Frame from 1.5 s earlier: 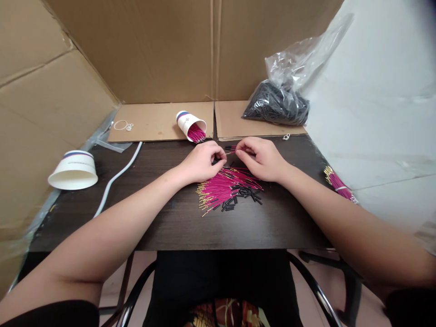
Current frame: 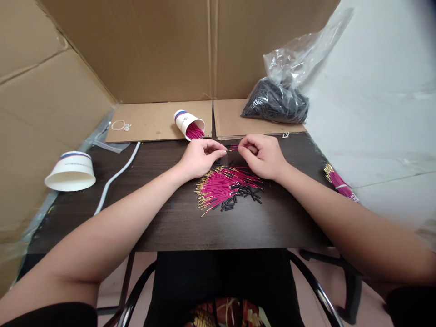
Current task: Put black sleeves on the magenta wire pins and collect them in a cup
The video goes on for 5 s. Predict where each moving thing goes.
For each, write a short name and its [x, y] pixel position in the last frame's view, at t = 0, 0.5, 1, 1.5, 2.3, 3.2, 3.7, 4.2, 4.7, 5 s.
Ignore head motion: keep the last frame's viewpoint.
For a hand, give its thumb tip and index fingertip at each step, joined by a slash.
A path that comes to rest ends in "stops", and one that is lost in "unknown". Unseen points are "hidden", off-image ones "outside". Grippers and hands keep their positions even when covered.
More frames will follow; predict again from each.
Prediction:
left hand: [226, 153]/[227, 151] [229, 154]/[229, 153] [229, 155]/[230, 153] [229, 154]/[230, 154] [216, 154]/[221, 146] [223, 153]/[224, 154] [228, 162]/[228, 160] [228, 161]/[229, 161] [224, 154]/[224, 155] [224, 154]/[224, 155]

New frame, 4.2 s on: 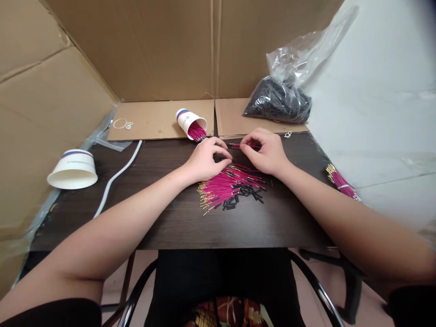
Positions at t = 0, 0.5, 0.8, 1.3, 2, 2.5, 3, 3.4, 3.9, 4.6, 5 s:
left hand: [230, 160]/[231, 160] [226, 153]/[226, 154] [226, 153]/[226, 154] [226, 153]/[226, 155] [227, 154]/[227, 155] [228, 155]/[228, 154] [223, 156]/[222, 148] [225, 156]/[228, 153] [226, 157]/[226, 159] stops
right hand: [242, 145]/[242, 149] [246, 151]/[246, 154] [246, 151]/[246, 154] [244, 153]/[245, 156] [242, 153]/[241, 157] [240, 153]/[240, 156] [237, 149]/[236, 150] [240, 156]/[242, 158] [236, 166]/[238, 167] [237, 168]/[238, 170] [238, 169]/[239, 171]

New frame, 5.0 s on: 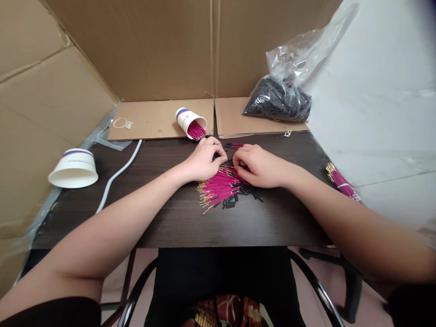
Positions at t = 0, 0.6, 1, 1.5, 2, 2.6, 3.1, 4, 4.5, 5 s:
magenta wire with gold pin: [235, 166] [236, 149] [236, 148] [236, 150] [235, 150] [235, 150] [235, 156] [238, 148] [237, 149] hidden
short black sleeve: hidden [230, 147] [229, 148] [231, 150] [231, 151] [230, 151] [228, 156] [224, 148] hidden hidden
left hand: [224, 158]/[223, 161] [228, 148]/[230, 147] [230, 150]/[230, 150] [230, 153]/[232, 152] [231, 154]/[233, 154] [229, 154]/[231, 154] [226, 157]/[227, 159] [221, 154]/[220, 149] [222, 154]/[222, 156] [222, 155]/[221, 156]
right hand: [238, 168]/[238, 170] [235, 151]/[237, 152] [238, 149]/[239, 152] [241, 151]/[239, 152] [240, 152]/[239, 153] [238, 152]/[238, 153] [240, 155]/[237, 161] [244, 148]/[245, 150] [241, 149]/[245, 151] [241, 156]/[240, 156]

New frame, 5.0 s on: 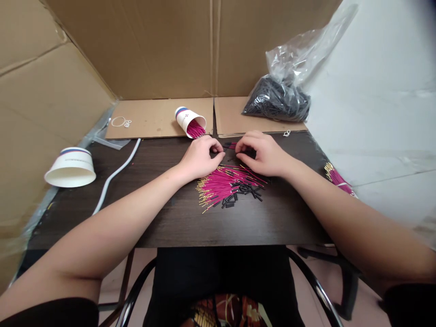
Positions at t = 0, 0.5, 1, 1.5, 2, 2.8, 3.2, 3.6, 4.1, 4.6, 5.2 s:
magenta wire with gold pin: hidden hidden [242, 167] [242, 142] [237, 148] [234, 151] [233, 152] [233, 153] [234, 151] [235, 147] [235, 147]
left hand: [222, 154]/[221, 155] [224, 153]/[227, 152] [228, 161]/[229, 159] [227, 156]/[228, 159] [224, 148]/[225, 150] [228, 152]/[228, 153] [225, 152]/[226, 154] [223, 153]/[225, 155] [222, 150]/[224, 153] [224, 148]/[226, 149] [223, 150]/[226, 149]
right hand: [240, 156]/[239, 156] [248, 169]/[249, 170] [247, 169]/[247, 172] [242, 145]/[243, 146] [238, 151]/[238, 152] [235, 154]/[235, 156] [236, 154]/[235, 157] [235, 155]/[235, 159] [238, 152]/[237, 157] [239, 148]/[239, 152] [239, 149]/[239, 153]

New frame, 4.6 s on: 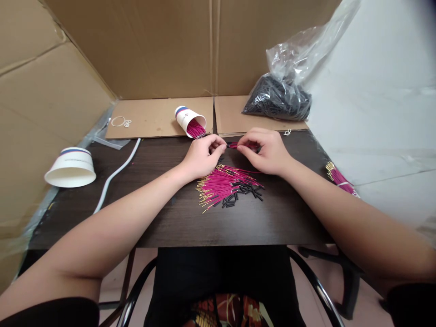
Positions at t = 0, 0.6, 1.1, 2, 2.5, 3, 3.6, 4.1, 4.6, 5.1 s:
magenta wire with gold pin: hidden hidden hidden hidden hidden hidden hidden [232, 162] [243, 149] [242, 149]
left hand: [224, 147]/[226, 148] [224, 149]/[226, 148] [225, 150]/[227, 149] [224, 155]/[225, 156] [225, 160]/[226, 162] [224, 157]/[225, 159] [226, 153]/[226, 153] [224, 150]/[225, 149] stops
right hand: [240, 148]/[240, 151] [239, 148]/[239, 152] [239, 148]/[239, 153] [249, 143]/[249, 148] [244, 150]/[243, 153] [239, 163]/[239, 164] [223, 184]/[223, 187] [240, 163]/[239, 168] [250, 149]/[252, 154] [250, 151]/[252, 155]

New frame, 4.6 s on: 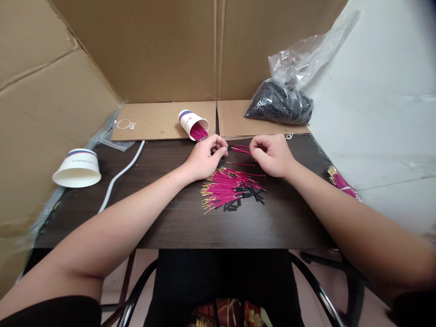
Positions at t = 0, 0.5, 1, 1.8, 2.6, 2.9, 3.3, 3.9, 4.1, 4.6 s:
right hand: [252, 153]/[254, 157] [251, 155]/[253, 158] [251, 153]/[253, 157] [249, 155]/[250, 158] [239, 171]/[239, 173] [227, 194]/[223, 185] [224, 192]/[223, 190] [229, 175]/[231, 182] [230, 172]/[236, 180] [227, 175]/[232, 182]

